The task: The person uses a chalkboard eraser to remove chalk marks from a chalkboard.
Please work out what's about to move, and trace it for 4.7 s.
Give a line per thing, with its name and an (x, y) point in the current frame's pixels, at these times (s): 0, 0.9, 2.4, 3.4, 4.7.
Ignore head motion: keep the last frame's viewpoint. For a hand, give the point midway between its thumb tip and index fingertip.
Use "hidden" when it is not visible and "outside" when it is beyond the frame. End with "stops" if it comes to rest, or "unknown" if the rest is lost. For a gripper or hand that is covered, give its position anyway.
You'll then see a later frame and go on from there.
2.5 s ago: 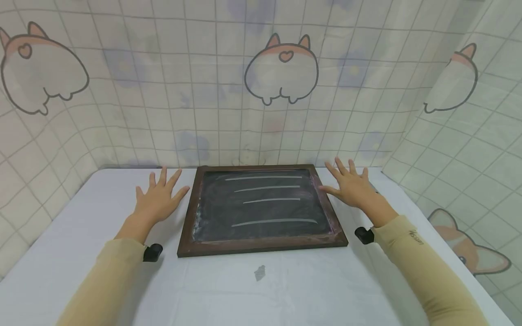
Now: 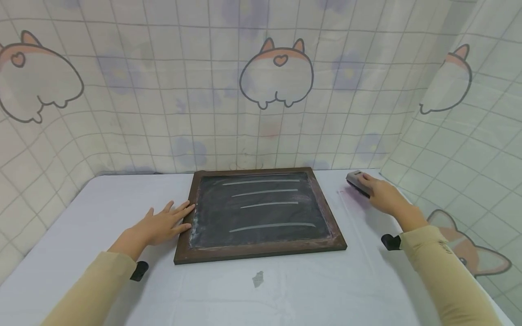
gray chalkboard eraser: (359, 184) (316, 200) (234, 227) (304, 216) (272, 215)
right hand: (360, 184) (320, 201) (245, 226) (311, 217) (280, 217)

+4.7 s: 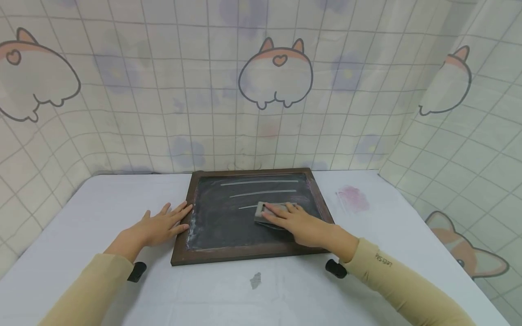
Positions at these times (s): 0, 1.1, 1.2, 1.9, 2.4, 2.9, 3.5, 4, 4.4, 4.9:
gray chalkboard eraser: (270, 216) (226, 228) (232, 225) (295, 204) (246, 228) (275, 206) (260, 199) (228, 209) (278, 196) (279, 193)
right hand: (279, 218) (234, 232) (240, 228) (299, 208) (254, 233) (282, 208) (263, 204) (234, 212) (282, 198) (281, 197)

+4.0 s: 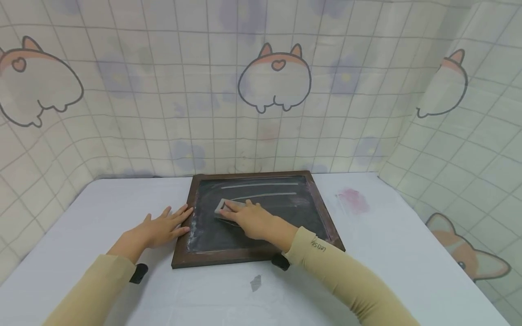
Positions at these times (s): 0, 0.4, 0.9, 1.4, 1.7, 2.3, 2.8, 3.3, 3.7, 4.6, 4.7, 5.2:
gray chalkboard eraser: (228, 211) (277, 198) (279, 195) (221, 218) (253, 203) (289, 196) (229, 218) (270, 196) (294, 188) (212, 203) (212, 204) (266, 191)
right hand: (234, 215) (281, 201) (281, 199) (229, 221) (260, 206) (292, 198) (238, 220) (274, 199) (295, 190) (217, 207) (216, 209) (269, 193)

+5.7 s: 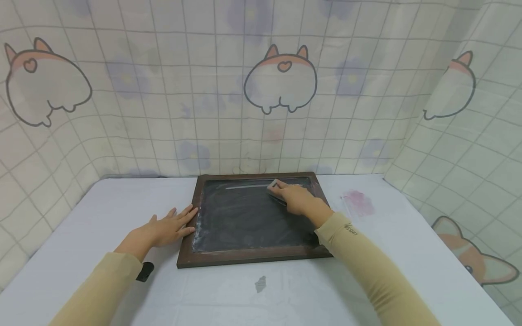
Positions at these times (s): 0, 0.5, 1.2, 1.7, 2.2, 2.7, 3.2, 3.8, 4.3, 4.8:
gray chalkboard eraser: (277, 190) (224, 215) (279, 191) (267, 193) (232, 209) (277, 190) (280, 187) (213, 214) (259, 193) (303, 181)
right hand: (278, 194) (230, 218) (278, 191) (269, 195) (236, 210) (281, 190) (283, 188) (221, 215) (263, 194) (300, 183)

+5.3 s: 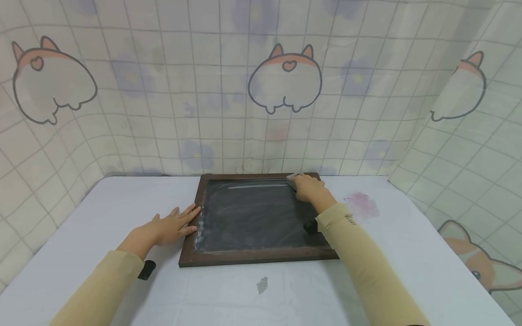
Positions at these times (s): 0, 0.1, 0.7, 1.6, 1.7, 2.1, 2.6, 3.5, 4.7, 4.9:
gray chalkboard eraser: (294, 182) (285, 183) (246, 182) (273, 184) (284, 184) (284, 183) (248, 183) (273, 183) (253, 209) (285, 191)
right hand: (292, 184) (285, 184) (244, 187) (276, 184) (286, 184) (285, 183) (250, 184) (275, 183) (257, 210) (285, 192)

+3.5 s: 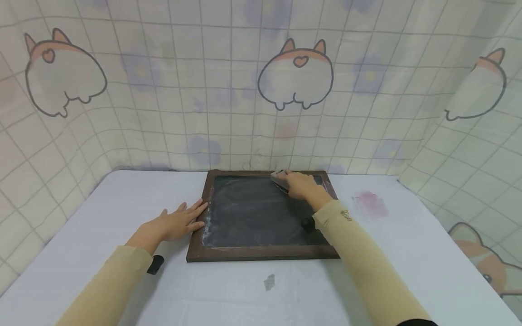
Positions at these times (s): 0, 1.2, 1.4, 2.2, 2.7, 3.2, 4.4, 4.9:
gray chalkboard eraser: (281, 180) (261, 206) (292, 189) (268, 228) (293, 207) (294, 208) (332, 184) (364, 191)
right hand: (283, 180) (265, 208) (293, 190) (275, 231) (297, 207) (298, 206) (337, 185) (364, 190)

